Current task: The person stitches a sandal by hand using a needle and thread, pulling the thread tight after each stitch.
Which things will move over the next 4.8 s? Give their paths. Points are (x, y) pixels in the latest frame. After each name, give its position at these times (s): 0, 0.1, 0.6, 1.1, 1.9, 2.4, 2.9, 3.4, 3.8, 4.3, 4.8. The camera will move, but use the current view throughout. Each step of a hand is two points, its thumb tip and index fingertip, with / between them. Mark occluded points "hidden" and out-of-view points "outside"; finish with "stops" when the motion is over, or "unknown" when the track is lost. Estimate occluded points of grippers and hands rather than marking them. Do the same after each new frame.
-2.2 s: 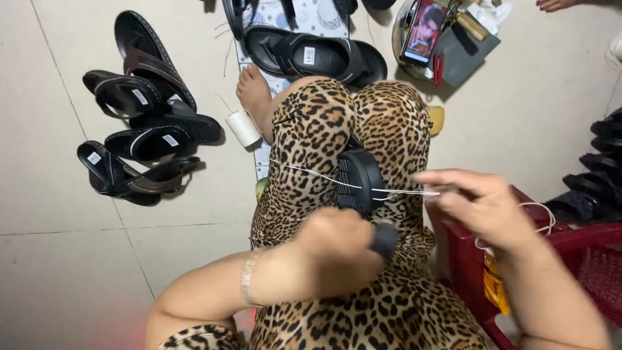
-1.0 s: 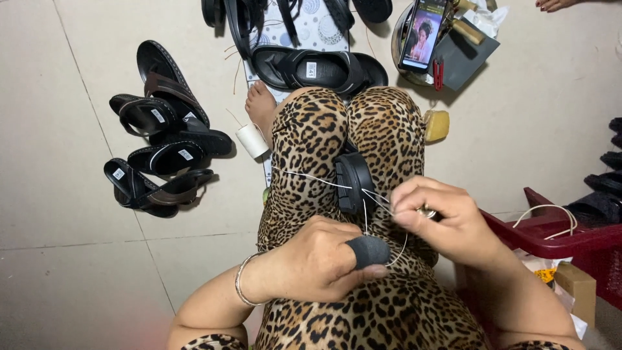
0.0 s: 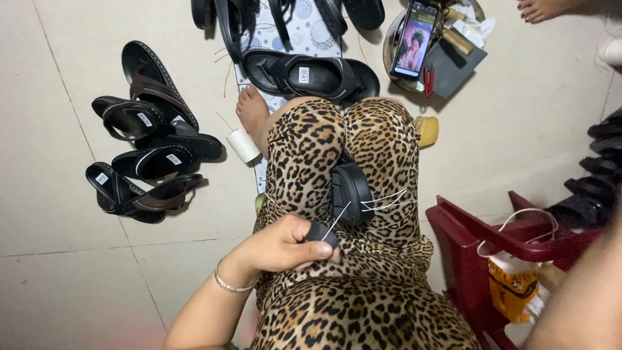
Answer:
wooden-handled stitching awl: hidden hidden hidden hidden hidden (393, 222) (401, 224) (408, 227) (414, 230) (399, 210) (386, 221)
white stitching thread: (369, 203) (373, 206) (337, 183) (359, 209) (365, 224) (352, 227) (336, 218) (362, 220) (365, 224) (359, 217) (353, 238)
left hand: (331, 243)/(338, 253) (335, 219)/(356, 225) (217, 95)/(240, 94) (317, 219)/(285, 150) (254, 198)/(251, 186) (345, 238)/(337, 183) (329, 224)/(318, 205) (346, 237)/(347, 232) (313, 261)/(317, 255) (356, 252)/(335, 269) (364, 289)/(347, 288)
right hand: (619, 135)/(598, 140) (525, 152)/(518, 145) (386, 173)/(385, 201) (417, 186)/(404, 166) (427, 212)/(422, 177) (399, 234)/(361, 217) (365, 225)/(360, 216) (401, 241)/(385, 216) (398, 244)/(386, 218) (381, 211)/(372, 218) (368, 231)/(358, 241)

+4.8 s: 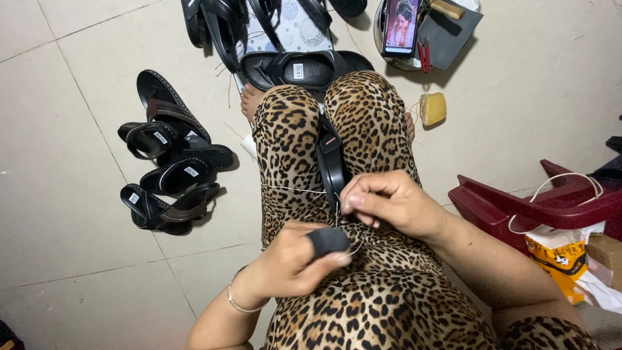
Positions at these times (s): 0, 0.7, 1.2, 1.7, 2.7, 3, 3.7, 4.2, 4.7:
wooden-handled stitching awl: (372, 190) (355, 209) hidden hidden hidden hidden (386, 190) (382, 186) (376, 181)
white stitching thread: (337, 209) (325, 219) (325, 219) (369, 190) (346, 222) (350, 190) (380, 167) (380, 167) (319, 186)
left hand: (349, 256)/(336, 258) (311, 262)/(301, 265) (311, 251)/(297, 259) (317, 224)/(313, 228) (243, 124)/(266, 117) (232, 140)/(251, 151) (347, 210)/(326, 164) (334, 206)/(320, 160) (287, 167)/(301, 153)
right hand: (351, 200)/(345, 213) (332, 212)/(319, 205) (338, 199)/(335, 197) outside (348, 242)/(345, 242) (379, 136)/(395, 176) (402, 201)/(356, 191) (403, 186)/(395, 162) (469, 177)/(462, 167)

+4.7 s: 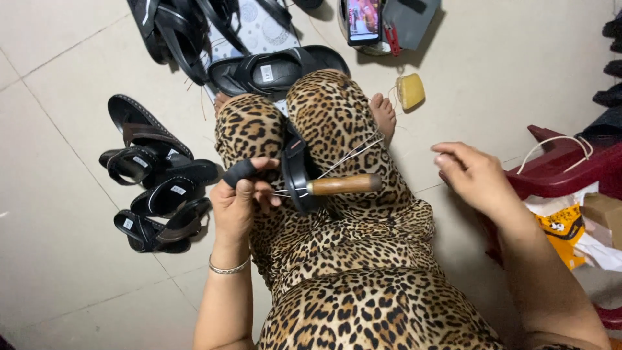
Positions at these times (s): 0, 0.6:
white stitching thread: (287, 192) (342, 155)
left hand: (246, 181)/(262, 163) (254, 170)/(255, 170)
right hand: (441, 161)/(434, 150) outside

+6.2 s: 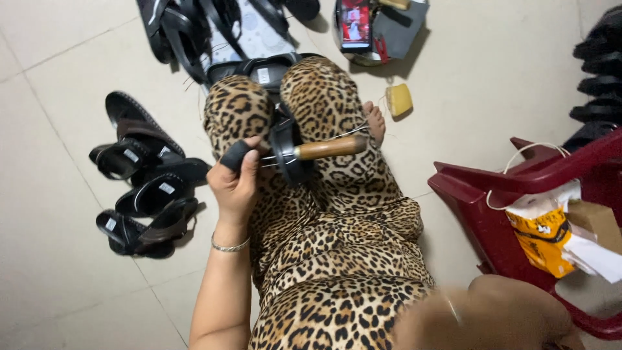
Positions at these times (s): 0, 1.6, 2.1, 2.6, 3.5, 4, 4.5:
black sandal with pink-striped strap: (289, 151) (289, 151) (289, 151) (292, 149) (272, 143) (264, 137) (240, 138)
wooden-handled stitching awl: (325, 149) (325, 149) (286, 148) (325, 149) (290, 149) (312, 145) (334, 141)
white stitching thread: (272, 161) (254, 176) (267, 158) (275, 162) (257, 176) (277, 165) (287, 161)
left hand: (252, 153)/(255, 142) (240, 207)/(243, 199) (260, 163)/(251, 146) (277, 173)/(263, 140) (250, 203)/(255, 191) (275, 172)/(275, 150) (294, 184)/(297, 198)
right hand: (394, 334)/(405, 339) (620, 152)/outside (290, 162)/(284, 140) (329, 163)/(308, 153) (299, 162)/(296, 156) (335, 165)/(311, 157) (322, 154)/(322, 160)

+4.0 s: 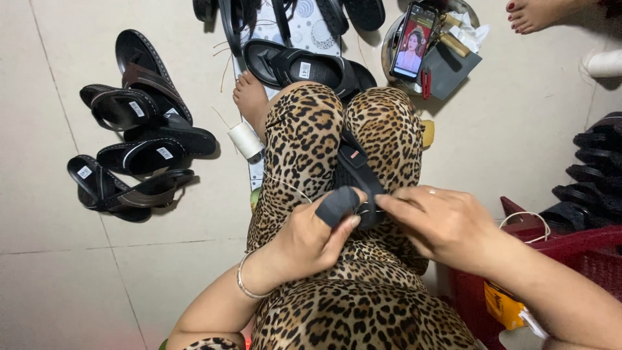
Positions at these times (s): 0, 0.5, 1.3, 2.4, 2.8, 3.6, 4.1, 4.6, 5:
wooden-handled stitching awl: (395, 196) (418, 199) (409, 226) (422, 206) (404, 208) (408, 204) hidden hidden hidden
white stitching thread: (362, 208) (356, 195) (359, 204) (361, 220) (357, 209) (331, 190) (317, 196) (354, 208) (345, 209)
left hand: (356, 214)/(365, 194) (361, 224)/(356, 237) (374, 292)/(355, 282) (324, 211)/(329, 187) (328, 235)/(311, 240) (351, 227)/(340, 246) (289, 277)/(303, 251) (314, 254)/(328, 262) (229, 104)/(255, 95)
right hand: (403, 216)/(382, 201) (396, 203)/(390, 206) (379, 229)/(377, 226) (409, 220)/(392, 187) (373, 209)/(370, 196) (374, 211)/(367, 212) (342, 212)/(340, 205) unknown

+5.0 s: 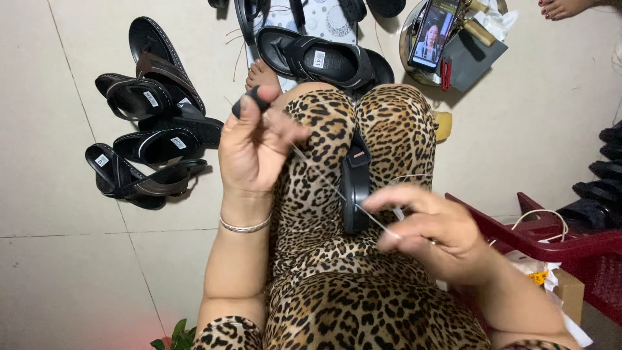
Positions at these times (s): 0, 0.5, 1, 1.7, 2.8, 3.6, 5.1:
black sandal with pink-striped strap: (356, 183) (350, 182) (355, 135) (373, 137) (358, 138) (364, 130) (353, 132)
white stitching thread: (362, 209) (375, 201) (380, 213) (386, 216) (341, 217) (309, 198) (400, 199)
left hand: (246, 100)/(272, 91) (371, 236)/(344, 158) (336, 213)/(332, 171) (359, 229)/(356, 171) (316, 200)/(316, 182) (355, 217)/(333, 234) (327, 205)/(337, 186)
right hand: (397, 238)/(386, 242) (397, 177)/(383, 160) (416, 178)/(418, 156) (414, 229)/(378, 214) unknown

